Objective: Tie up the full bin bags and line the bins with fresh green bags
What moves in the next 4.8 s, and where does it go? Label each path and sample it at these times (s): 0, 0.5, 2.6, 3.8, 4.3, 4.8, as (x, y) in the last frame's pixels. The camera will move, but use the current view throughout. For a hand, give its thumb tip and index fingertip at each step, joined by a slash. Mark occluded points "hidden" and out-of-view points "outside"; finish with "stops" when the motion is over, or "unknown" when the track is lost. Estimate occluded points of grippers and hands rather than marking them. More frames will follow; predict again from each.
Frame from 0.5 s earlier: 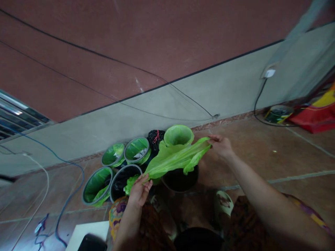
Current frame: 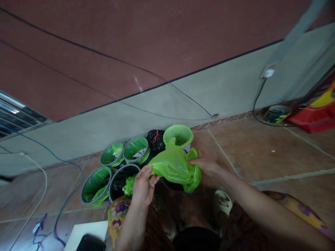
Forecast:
green plastic bin bag: (175, 166) (168, 168) (168, 166) (173, 164) (176, 171) (169, 172)
left hand: (152, 166)/(150, 167) (134, 169)/(132, 171) (140, 168)/(139, 167) (157, 170)/(154, 170) (166, 173)/(168, 174) (141, 179)/(146, 174)

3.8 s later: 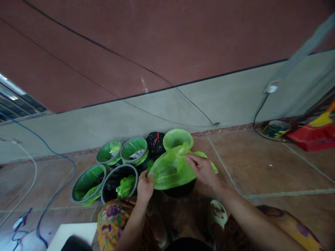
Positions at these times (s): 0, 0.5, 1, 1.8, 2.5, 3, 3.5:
green plastic bin bag: (173, 169) (175, 176) (167, 176) (167, 163) (172, 162) (171, 163) (171, 165)
left hand: (155, 174)/(152, 173) (165, 178)/(166, 179) (138, 181)/(144, 176) (139, 179)/(130, 173) (174, 178)/(177, 167) (158, 176)/(162, 182) (180, 194)/(174, 175)
right hand: (188, 159)/(184, 158) (182, 170)/(179, 165) (192, 170)/(191, 170) (199, 158)/(198, 151) (186, 173)/(177, 158) (181, 170)/(182, 175) (178, 176)/(178, 183)

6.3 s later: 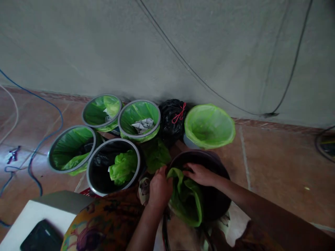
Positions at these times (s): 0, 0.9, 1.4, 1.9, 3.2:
green plastic bin bag: (186, 197) (197, 190) (197, 195) (210, 209) (202, 192)
left hand: (169, 178)/(166, 168) (164, 184)/(162, 179) (162, 191)/(162, 184) (184, 193)/(190, 172) (190, 166)/(193, 157)

